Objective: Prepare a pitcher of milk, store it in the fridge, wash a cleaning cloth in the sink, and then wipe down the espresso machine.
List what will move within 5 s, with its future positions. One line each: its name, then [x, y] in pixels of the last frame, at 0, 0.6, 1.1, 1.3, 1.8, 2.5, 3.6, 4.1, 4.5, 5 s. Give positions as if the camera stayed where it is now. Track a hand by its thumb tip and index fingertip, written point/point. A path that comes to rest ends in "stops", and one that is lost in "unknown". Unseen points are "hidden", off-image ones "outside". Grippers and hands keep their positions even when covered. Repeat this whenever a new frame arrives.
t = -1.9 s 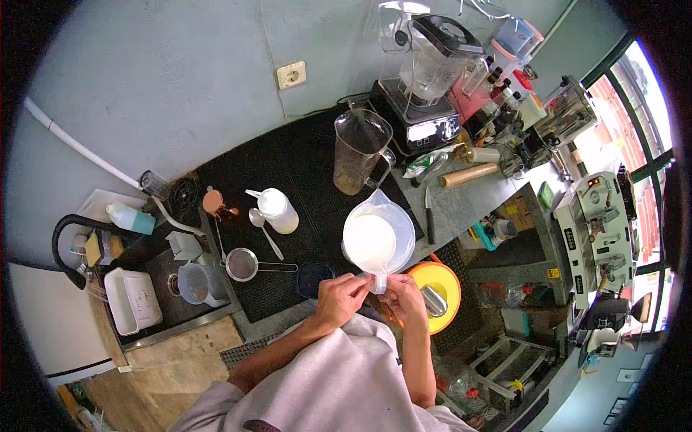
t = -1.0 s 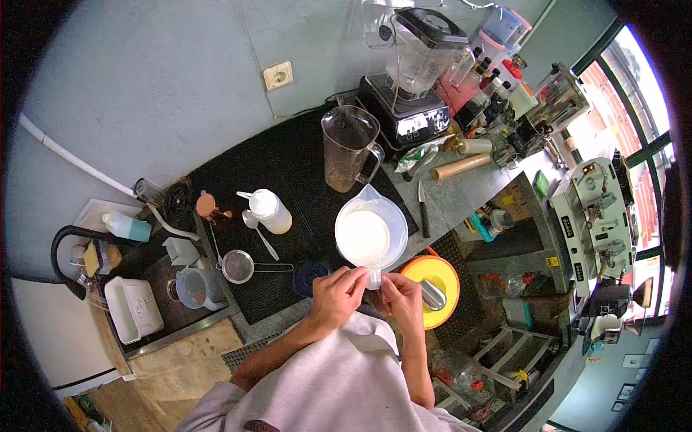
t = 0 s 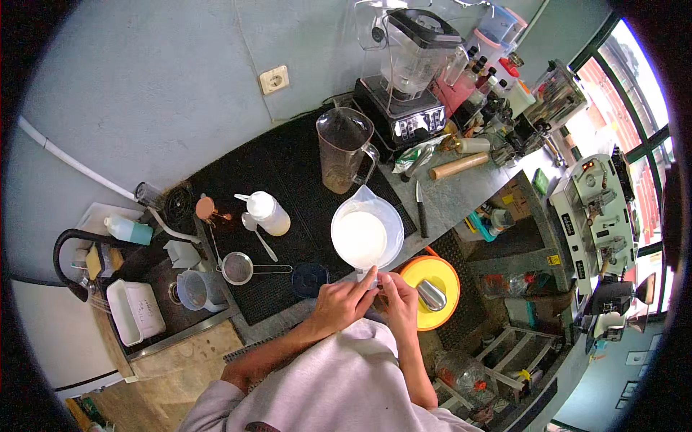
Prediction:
left hand: [375, 293]/[374, 267] [357, 293]/[353, 286] [318, 224]/[343, 198] [311, 218]/[344, 204] [310, 220]/[349, 201] [316, 219]/[333, 190] [327, 194]/[354, 185] [327, 188]/[360, 187] [325, 195]/[362, 198] [320, 228]/[347, 204]
right hand: [385, 277]/[375, 278] [384, 273]/[377, 277] [415, 245]/[398, 214] [414, 247]/[398, 216] [422, 237]/[388, 211] [425, 201]/[386, 195] [403, 192]/[375, 191] [402, 191]/[385, 185] [399, 186]/[371, 196] [428, 216]/[396, 198]

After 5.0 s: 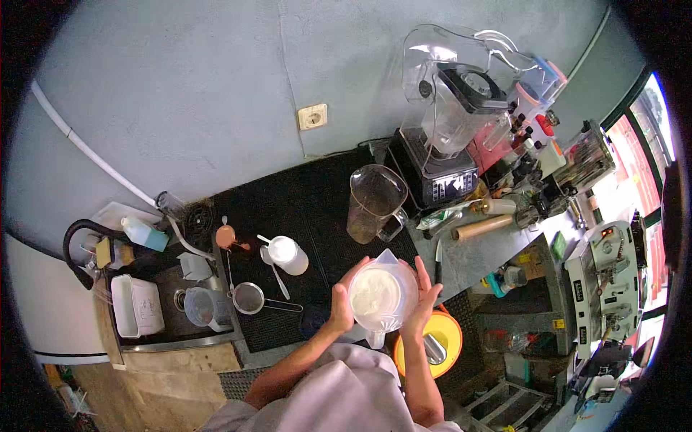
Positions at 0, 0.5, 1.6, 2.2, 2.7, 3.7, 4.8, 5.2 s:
left hand: [337, 283]/[366, 259] [336, 274]/[361, 265] [324, 305]/[327, 255] [322, 293]/[333, 244] [328, 275]/[355, 247] [305, 291]/[337, 257] [329, 272]/[373, 260] [335, 259]/[373, 257]
right hand: [443, 284]/[415, 260] [440, 286]/[406, 266] [447, 299]/[435, 259] [451, 289]/[433, 253] [441, 274]/[413, 251] [452, 286]/[420, 265] [434, 264]/[396, 253] [427, 257]/[391, 253]

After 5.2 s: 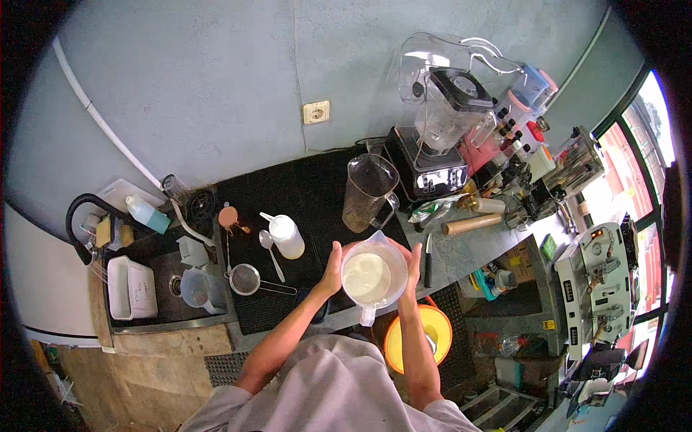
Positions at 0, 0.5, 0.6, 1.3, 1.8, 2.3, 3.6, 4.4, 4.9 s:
clear plastic measuring pitcher of milk: [374, 274] [374, 272] [375, 273] [375, 275] [376, 274] [381, 303] [169, 424] [87, 388] [69, 368]
left hand: [333, 240]/[369, 243] [336, 231]/[373, 236] [338, 229]/[374, 237] [356, 211]/[390, 242] [353, 220]/[387, 247] [334, 276]/[361, 272] [155, 429]/[164, 403] [76, 385]/[78, 383] unknown
right hand: [420, 244]/[386, 240] [429, 246]/[401, 230] [429, 245]/[399, 230] [428, 301]/[410, 293] [383, 309]/[362, 320] [412, 340]/[394, 338] [190, 425]/[203, 417] [90, 383]/[97, 391] [74, 370]/[80, 378]

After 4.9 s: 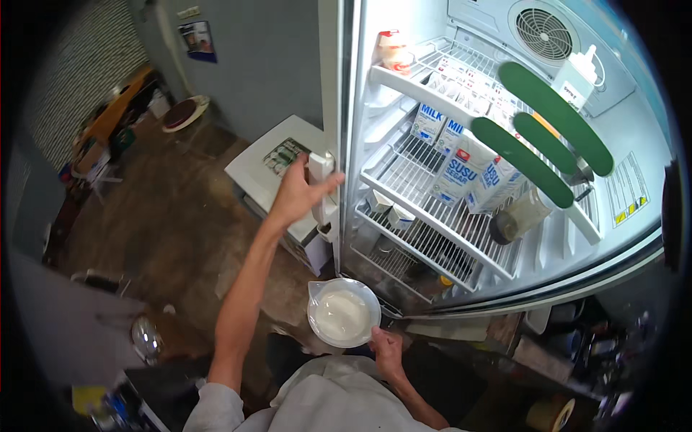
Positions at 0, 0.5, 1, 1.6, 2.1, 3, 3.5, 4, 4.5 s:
clear plastic measuring pitcher of milk: [344, 312] [271, 263] [334, 279] [400, 266] [402, 256] [403, 250] [403, 250] [403, 250] hidden
glass fridge door: [492, 173] [516, 254] [501, 393] [479, 372] [479, 372] [482, 385] [552, 299] stops
left hand: [338, 179]/[332, 175] [284, 290]/[309, 278] [255, 396]/[294, 403] [336, 338]/[345, 349] [348, 307]/[359, 313] [221, 360]/[225, 347] outside outside [545, 358]/[548, 350]
right hand: [375, 329]/[373, 347] [279, 304]/[269, 311] [328, 299]/[309, 303] [400, 274]/[384, 278] [405, 260]/[395, 264] [305, 333]/[317, 352] [327, 377]/[331, 368] outside/[444, 422] [554, 396]/[551, 382]

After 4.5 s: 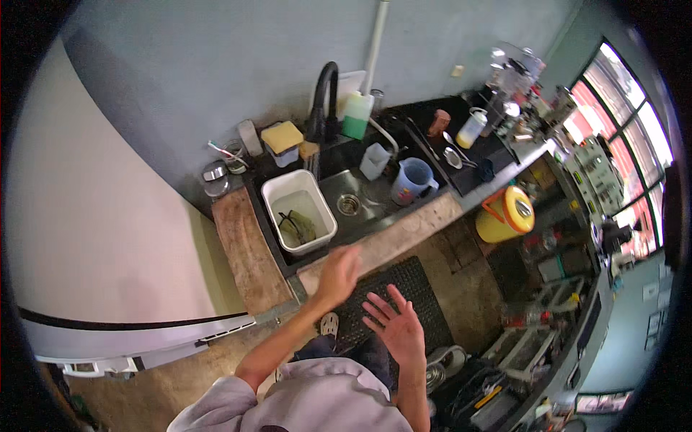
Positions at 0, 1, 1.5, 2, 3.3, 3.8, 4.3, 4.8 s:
green cleaning cloth: [295, 228] [315, 227] [305, 223] [331, 212] [305, 207] [306, 207] [295, 201] [295, 229]
left hand: [357, 263]/[355, 250] [304, 225]/[304, 228] [296, 226]/[292, 234] [318, 216]/[320, 225] [307, 215]/[302, 213] [301, 201]/[299, 205] [305, 217]/[297, 226] [318, 231]/[314, 237]
right hand: [412, 304]/[388, 290] [342, 201]/[331, 204] [292, 252]/[292, 254] [339, 211]/[339, 202] [317, 219]/[310, 212] [320, 221]/[318, 210] [304, 198]/[300, 193] [308, 219]/[311, 216]

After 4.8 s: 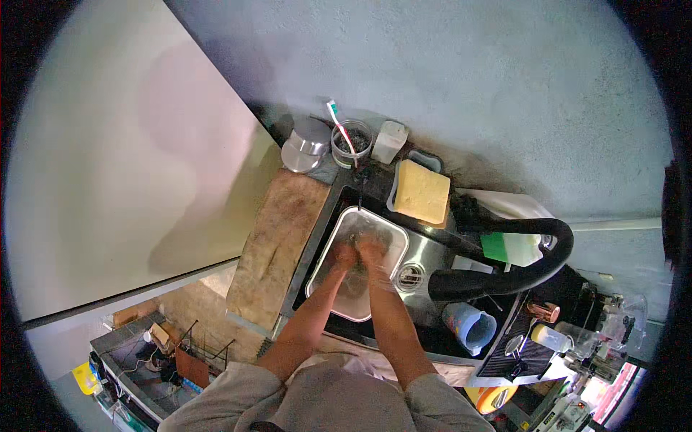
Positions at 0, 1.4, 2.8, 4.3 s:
green cleaning cloth: [358, 242] [363, 244] [377, 271] [361, 256]
left hand: [374, 259]/[367, 257] [368, 250]/[365, 250] [360, 271]/[356, 265] [358, 252]/[352, 238]
right hand: [376, 248]/[382, 246] [370, 236]/[378, 237] [394, 266]/[395, 261] [351, 284]/[369, 257]

